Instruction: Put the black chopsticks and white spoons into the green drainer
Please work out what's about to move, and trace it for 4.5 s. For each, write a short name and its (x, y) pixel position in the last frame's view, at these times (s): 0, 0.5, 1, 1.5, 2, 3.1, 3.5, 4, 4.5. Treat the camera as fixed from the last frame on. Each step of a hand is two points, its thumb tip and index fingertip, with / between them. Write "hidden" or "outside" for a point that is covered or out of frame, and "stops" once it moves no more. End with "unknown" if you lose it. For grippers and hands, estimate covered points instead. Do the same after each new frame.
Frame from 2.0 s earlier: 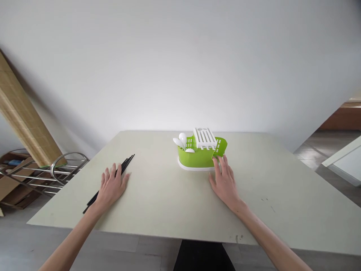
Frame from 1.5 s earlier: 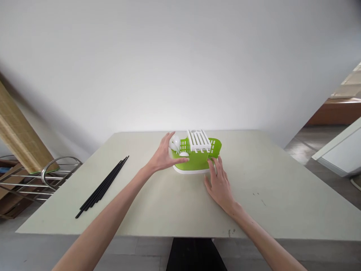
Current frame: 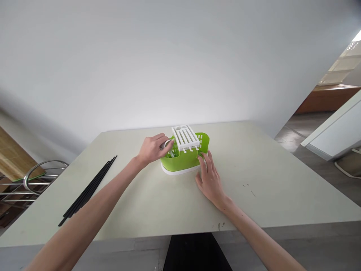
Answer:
green drainer with white rack: (184, 152) (184, 152) (184, 152) (184, 152) (185, 154) (136, 143) (129, 140) stops
bunch of white spoons: (168, 146) (149, 128) (114, 173) (122, 179) (125, 181) (113, 181) stops
left hand: (172, 141)/(167, 147) (137, 107)/(133, 124) (122, 154)/(109, 166) (128, 166)/(115, 170) (130, 163)/(126, 165) (118, 195)/(122, 180) (132, 203)/(135, 188) (142, 203)/(142, 188) (140, 203)/(140, 186)
right hand: (202, 172)/(198, 155) (202, 172)/(198, 156) (201, 175)/(198, 157) (201, 175)/(198, 158) (201, 175)/(198, 158) (147, 160)/(142, 148) (150, 168)/(142, 153) (203, 182)/(203, 168) (214, 191)/(212, 175)

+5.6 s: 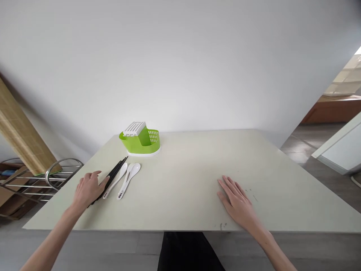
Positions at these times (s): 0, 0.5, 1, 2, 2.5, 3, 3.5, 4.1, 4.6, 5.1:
black chopsticks: (109, 179) (107, 183) (108, 179) (147, 165) (171, 156) (178, 156) (181, 157) (174, 168) (176, 175) (178, 182)
left hand: (108, 176)/(100, 172) (111, 185)/(102, 186) (105, 184)/(103, 185) unknown

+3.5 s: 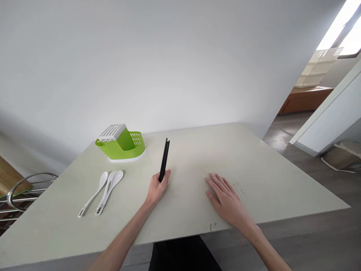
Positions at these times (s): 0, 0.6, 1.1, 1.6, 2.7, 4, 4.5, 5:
bunch of white spoons: (104, 190) (104, 190) (104, 190) (104, 190) (115, 179) (197, 174) (189, 184) (189, 184)
black chopsticks: (164, 162) (160, 173) (161, 180) (163, 187) stops
left hand: (171, 170)/(163, 183) (157, 183)/(152, 188) unknown

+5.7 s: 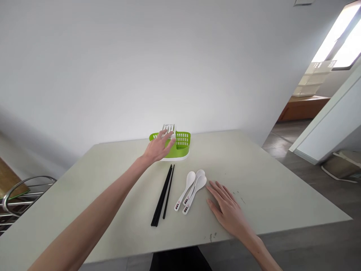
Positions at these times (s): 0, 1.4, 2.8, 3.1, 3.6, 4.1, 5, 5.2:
green drainer with white rack: (171, 145) (178, 148) stops
pair of black chopsticks: hidden (152, 193) (166, 192) (163, 197) (156, 201) (153, 198) (179, 121) (167, 126)
left hand: (175, 140)/(173, 133) (151, 194)/(149, 201) (164, 201)/(166, 216) (162, 208)/(163, 222) (155, 211)/(154, 228) (148, 208)/(147, 226) (169, 158)/(173, 145) (163, 163)/(166, 152)
right hand: (209, 201)/(206, 186) (209, 201)/(206, 186) (165, 167)/(168, 186) (162, 168)/(164, 190) (164, 169)/(167, 182) (164, 172)/(167, 180) (190, 105)/(195, 113) (171, 114)/(176, 120)

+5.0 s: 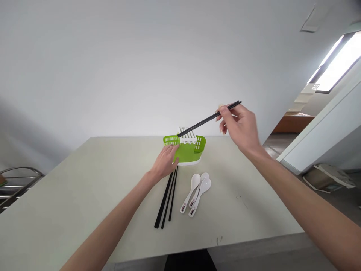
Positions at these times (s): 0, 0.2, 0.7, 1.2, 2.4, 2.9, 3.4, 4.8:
pair of black chopsticks: (210, 119) (189, 124) (173, 133) (173, 135) (169, 134) stops
pair of black chopsticks: hidden hidden hidden hidden (164, 199) (155, 187) (149, 209) (160, 159)
left hand: (177, 157)/(181, 145) (172, 162)/(175, 151) (163, 182)/(163, 177) (170, 191)/(169, 178) (170, 192)/(167, 180) (151, 191)/(152, 194) (154, 202)/(151, 203) (166, 161)/(165, 164)
right hand: (219, 105)/(217, 114) (192, 112)/(194, 119) (174, 126)/(176, 131) (173, 128)/(176, 133) (201, 169)/(195, 166) (220, 215)/(211, 215) (216, 240)/(207, 241) (182, 175)/(173, 184)

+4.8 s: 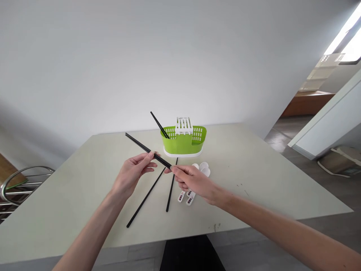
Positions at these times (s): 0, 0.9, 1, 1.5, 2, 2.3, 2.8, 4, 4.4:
black chopsticks: (159, 192) (159, 192) (159, 192) (159, 192) (159, 192) (159, 192) (167, 184) (170, 179) (172, 176)
pair of black chopsticks: (149, 151) (150, 123) (153, 125) (162, 125) stops
left hand: (155, 153)/(157, 157) (151, 120)/(148, 124) (155, 122)/(152, 127) (165, 125)/(161, 129) (160, 125)/(157, 129) (158, 173)/(150, 174) (164, 178)/(161, 182) (171, 169)/(172, 171) (169, 164)/(171, 166)
right hand: (170, 167)/(164, 176) (242, 168)/(238, 171) (241, 170)/(238, 173) (236, 172)/(233, 174) (235, 172)/(232, 174) (235, 173)/(233, 175) (236, 175)/(233, 175) (181, 189)/(171, 195) (187, 186)/(186, 204)

